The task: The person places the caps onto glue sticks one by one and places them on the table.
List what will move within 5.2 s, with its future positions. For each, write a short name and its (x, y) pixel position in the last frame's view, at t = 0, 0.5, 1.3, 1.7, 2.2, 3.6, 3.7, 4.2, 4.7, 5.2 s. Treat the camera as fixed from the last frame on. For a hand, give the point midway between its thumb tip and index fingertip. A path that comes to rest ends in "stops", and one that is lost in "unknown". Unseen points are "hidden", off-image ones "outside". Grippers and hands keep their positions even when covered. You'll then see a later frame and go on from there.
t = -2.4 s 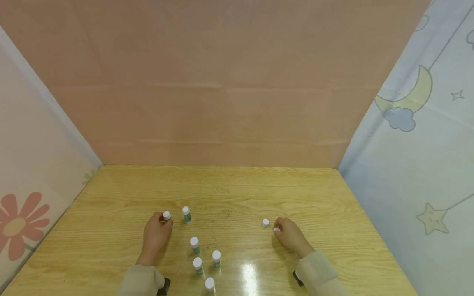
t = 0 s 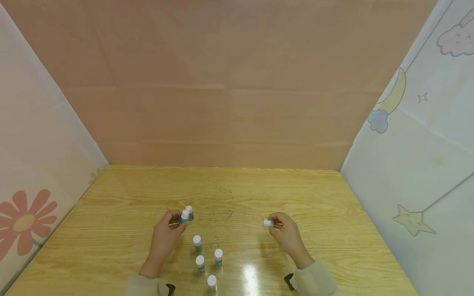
green glue stick: (184, 219) (187, 220) (190, 223) (193, 222) (196, 224) (205, 229) (206, 229) (208, 231) (211, 232) (214, 234)
white glue stick cap: (269, 224) (264, 223) (261, 222) (258, 221) (256, 222) (251, 225) (251, 225) (249, 226) stops
left hand: (187, 222) (193, 221) (197, 224) (201, 225) (204, 227) (213, 232) (214, 232) (216, 234) (219, 236) (221, 239)
right hand: (273, 227) (267, 227) (266, 226) (263, 226) (260, 226) (255, 229) (255, 229) (253, 230) (251, 231) (249, 233)

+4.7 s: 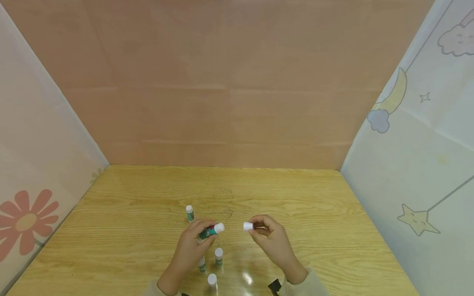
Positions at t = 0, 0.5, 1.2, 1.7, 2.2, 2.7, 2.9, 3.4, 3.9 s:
green glue stick: (212, 231) (214, 233) (217, 236) (217, 236) (218, 238) (220, 239) stops
white glue stick cap: (248, 226) (247, 228) (245, 229) (244, 230) (243, 231) (242, 232) (240, 234) (239, 236) (237, 238)
left hand: (220, 235) (221, 238) (224, 240) (224, 241) (225, 243) (228, 244) (229, 245) stops
right hand: (252, 230) (250, 232) (249, 233) (247, 234) (246, 235) (246, 237) (245, 238) (243, 239) (241, 241)

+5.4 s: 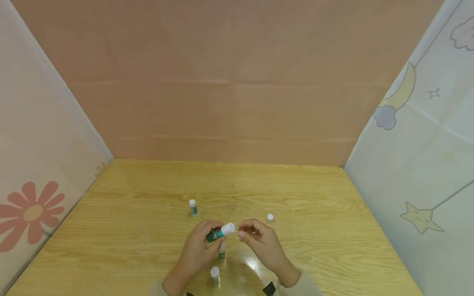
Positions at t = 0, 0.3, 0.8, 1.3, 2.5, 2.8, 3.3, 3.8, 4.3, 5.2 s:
green glue stick: (217, 234) (213, 234) (199, 233) (189, 239) (188, 251) stops
white glue stick cap: (229, 228) (217, 225) (199, 225) (188, 233) (186, 245) stops
left hand: (227, 238) (220, 235) (205, 233) (195, 238) (192, 252) (193, 252) (192, 251) (183, 241) (182, 233) (185, 223)
right hand: (242, 235) (244, 235) (248, 235) (251, 233) (255, 232) (256, 232) (257, 231) (260, 230) (262, 229) (267, 227)

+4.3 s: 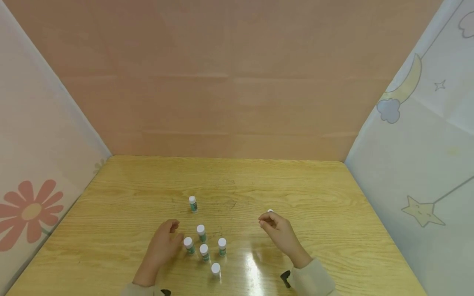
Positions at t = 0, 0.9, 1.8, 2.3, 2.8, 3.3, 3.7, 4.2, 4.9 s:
left hand: (183, 231) (186, 220) (187, 214) (188, 212) (191, 209) (192, 207) (194, 204) (198, 206) (197, 210)
right hand: (263, 225) (268, 223) (270, 223) (271, 222) (275, 221) (277, 218) (275, 216) (271, 214) (269, 221)

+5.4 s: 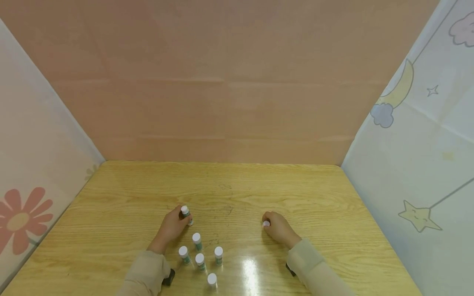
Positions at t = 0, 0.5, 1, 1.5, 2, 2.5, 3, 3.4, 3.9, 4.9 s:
green glue stick: (187, 215) (184, 214) (187, 209) (192, 213) (199, 219) (202, 221) (205, 223) (209, 226) (212, 228) (214, 230)
white glue stick cap: (266, 224) (262, 224) (258, 219) (254, 217) (251, 218) (245, 220) (239, 223) (236, 225) (233, 227) (231, 229)
left hand: (192, 219) (189, 217) (192, 215) (198, 216) (205, 222) (209, 224) (213, 227) (215, 230) (218, 232) (222, 235)
right hand: (266, 228) (265, 227) (262, 223) (258, 221) (253, 222) (247, 224) (242, 227) (238, 229) (235, 231) (233, 233)

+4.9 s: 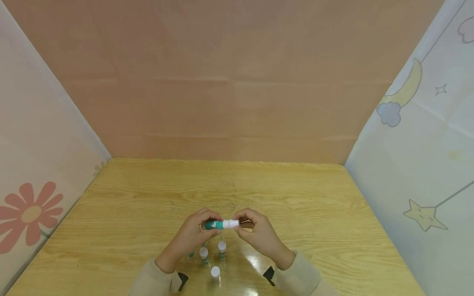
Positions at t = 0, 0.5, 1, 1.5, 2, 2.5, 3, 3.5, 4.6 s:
green glue stick: (217, 224) (219, 225) (221, 226) (223, 226) (214, 224) (209, 221) (198, 216) (182, 217) (183, 227)
white glue stick cap: (234, 224) (233, 224) (234, 225) (234, 224) (224, 218) (213, 213) (201, 208) (183, 209) (182, 222)
left hand: (225, 229) (226, 231) (229, 232) (231, 231) (222, 227) (215, 222) (204, 218) (187, 219) (187, 231)
right hand: (236, 227) (235, 229) (235, 229) (234, 227) (239, 228) (242, 228) (245, 230) (245, 232) (247, 235)

